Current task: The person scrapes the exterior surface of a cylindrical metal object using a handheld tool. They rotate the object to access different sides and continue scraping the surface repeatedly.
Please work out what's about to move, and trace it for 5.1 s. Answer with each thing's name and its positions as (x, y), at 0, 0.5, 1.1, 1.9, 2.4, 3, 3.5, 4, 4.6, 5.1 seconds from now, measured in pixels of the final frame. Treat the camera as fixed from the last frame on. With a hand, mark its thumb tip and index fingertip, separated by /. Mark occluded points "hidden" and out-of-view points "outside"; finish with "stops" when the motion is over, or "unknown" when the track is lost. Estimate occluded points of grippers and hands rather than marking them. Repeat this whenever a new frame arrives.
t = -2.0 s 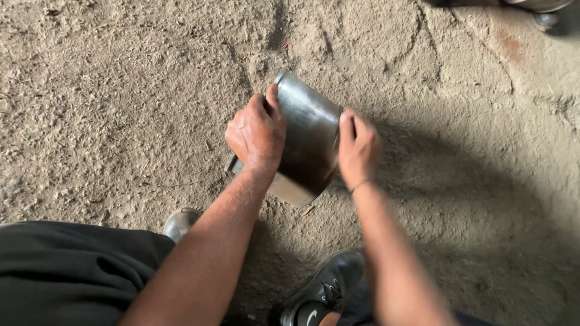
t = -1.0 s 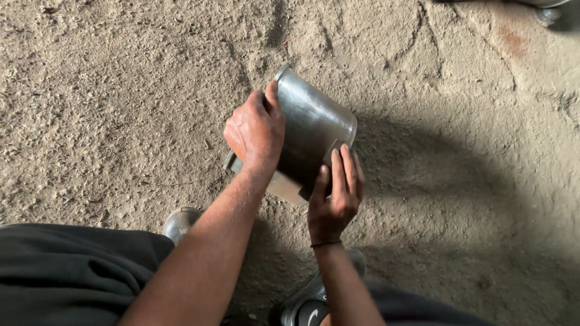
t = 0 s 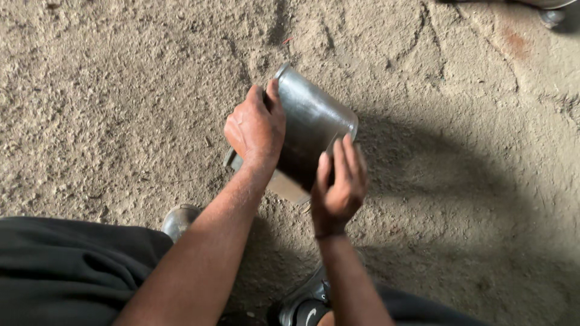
small dark abrasive scraper: (332, 152) (331, 145) (344, 114) (334, 115) (308, 153) (309, 152) (338, 120) (336, 143) (334, 152) (346, 126)
right hand: (325, 158)/(337, 145) (339, 123)/(344, 117) (346, 95)/(347, 108) (336, 89)/(337, 98) (303, 158)/(312, 137) (305, 157)/(316, 136) (343, 98)/(343, 104) (331, 148)/(343, 131) (327, 157)/(340, 143) (352, 104)/(353, 105)

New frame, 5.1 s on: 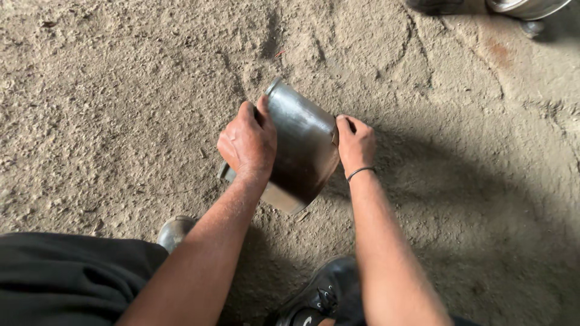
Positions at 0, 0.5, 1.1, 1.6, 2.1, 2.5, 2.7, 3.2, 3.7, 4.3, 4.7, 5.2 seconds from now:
cylindrical metal pot: (287, 148) (288, 149) (286, 146) (286, 148) (285, 151) (287, 148) (285, 149) (286, 156) (284, 175) (287, 157) (286, 174) (295, 171)
small dark abrasive scraper: (336, 136) (327, 161) (329, 154) (332, 132) (316, 177) (335, 132) (334, 128) (316, 180) (313, 195) (315, 197) stops
left hand: (264, 99)/(254, 125) (265, 100)/(257, 126) (263, 98)/(254, 122) (264, 98)/(255, 125) (263, 100)/(254, 123) (263, 101)/(256, 127) (262, 101)/(255, 127) (262, 107)/(252, 127) (309, 140)/(298, 140) (379, 148)/(421, 152) (287, 9)/outside (330, 137)/(302, 76)
right hand: (341, 115)/(342, 116) (322, 162)/(332, 149) (324, 157)/(333, 144) (341, 112)/(340, 117) (307, 185)/(322, 167) (337, 111)/(338, 117) (335, 112)/(338, 122) (311, 187)/(324, 168) (312, 194)/(327, 174) (325, 190)/(341, 175) (310, 194)/(330, 174) (310, 196)/(330, 173)

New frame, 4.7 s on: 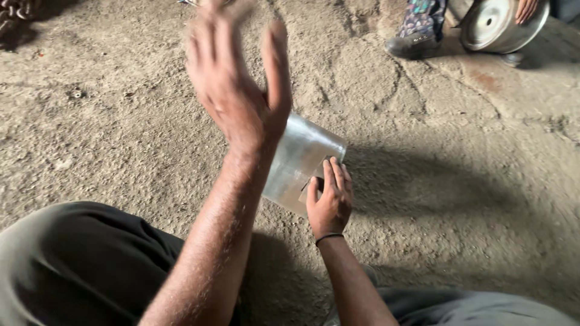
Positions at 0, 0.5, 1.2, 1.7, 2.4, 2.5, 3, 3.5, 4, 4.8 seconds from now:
left hand: (271, 28)/(247, 2) (319, 123)/(297, 88) (316, 141)/(300, 110) (386, 184)/(370, 185) (337, 169)/(325, 173) (330, 160)/(319, 166) (355, 161)/(343, 166) (400, 182)/(386, 186) (432, 208)/(416, 211) (315, 144)/(311, 123)

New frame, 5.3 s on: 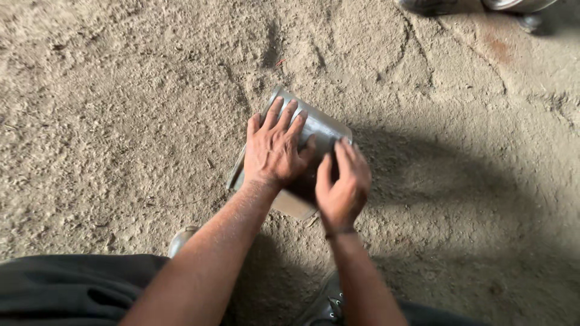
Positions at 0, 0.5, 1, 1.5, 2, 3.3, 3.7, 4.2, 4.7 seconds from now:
small dark abrasive scraper: (332, 158) (322, 176) (338, 146) (341, 128) (339, 130) (357, 144) (350, 177) (349, 132) (342, 129)
left hand: (311, 138)/(299, 110) (312, 130)/(297, 106) (318, 126)/(296, 107) (318, 130)/(296, 107) (318, 133)/(297, 108) (317, 130)/(298, 111) (316, 126)/(299, 109) (316, 128)/(300, 114) (318, 130)/(302, 110)
right hand: (328, 154)/(338, 140) (318, 179)/(328, 164) (332, 142)/(341, 131) (342, 119)/(341, 110) (339, 122)/(336, 112) (348, 141)/(351, 128) (340, 169)/(351, 156) (345, 124)/(348, 115) (340, 119)/(340, 111)

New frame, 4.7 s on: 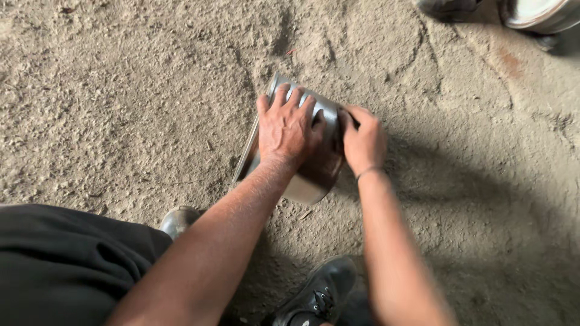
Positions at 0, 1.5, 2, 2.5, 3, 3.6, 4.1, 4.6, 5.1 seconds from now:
cylindrical metal pot: (293, 140) (291, 146) (286, 149) (282, 152) (288, 143) (288, 143) (290, 147) (287, 150) (292, 149)
small dark abrasive scraper: (345, 122) (329, 136) (330, 127) (328, 134) (315, 169) (311, 179) (328, 138) (324, 124) (320, 137)
left hand: (321, 121)/(307, 99) (307, 113)/(301, 97) (301, 122)/(300, 103) (301, 130)/(297, 108) (306, 122)/(297, 101) (307, 121)/(298, 102) (309, 122)/(300, 100) (306, 132)/(298, 108) (306, 129)/(297, 107)
right hand: (344, 112)/(345, 104) (329, 136)/(335, 118) (336, 117)/(334, 109) (332, 124)/(336, 115) (313, 173)/(325, 155) (306, 186)/(317, 168) (331, 136)/(337, 118) (330, 118)/(330, 108) (323, 154)/(327, 128)

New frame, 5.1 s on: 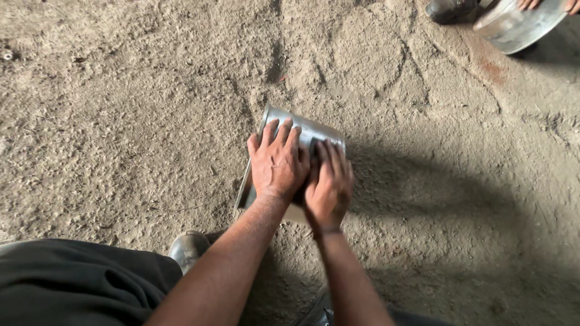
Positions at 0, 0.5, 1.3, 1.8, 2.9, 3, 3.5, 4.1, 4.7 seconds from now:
small dark abrasive scraper: (316, 152) (316, 176) (321, 156) (315, 183) (317, 174) (312, 188) (317, 172) (317, 157) (313, 159)
right hand: (320, 167)/(322, 144) (313, 188)/(319, 168) (317, 157)/(330, 141) (306, 190)/(320, 170) (313, 176)/(325, 157) (307, 196)/(319, 176) (319, 180)/(326, 157) (320, 164)/(324, 142) (313, 166)/(319, 143)

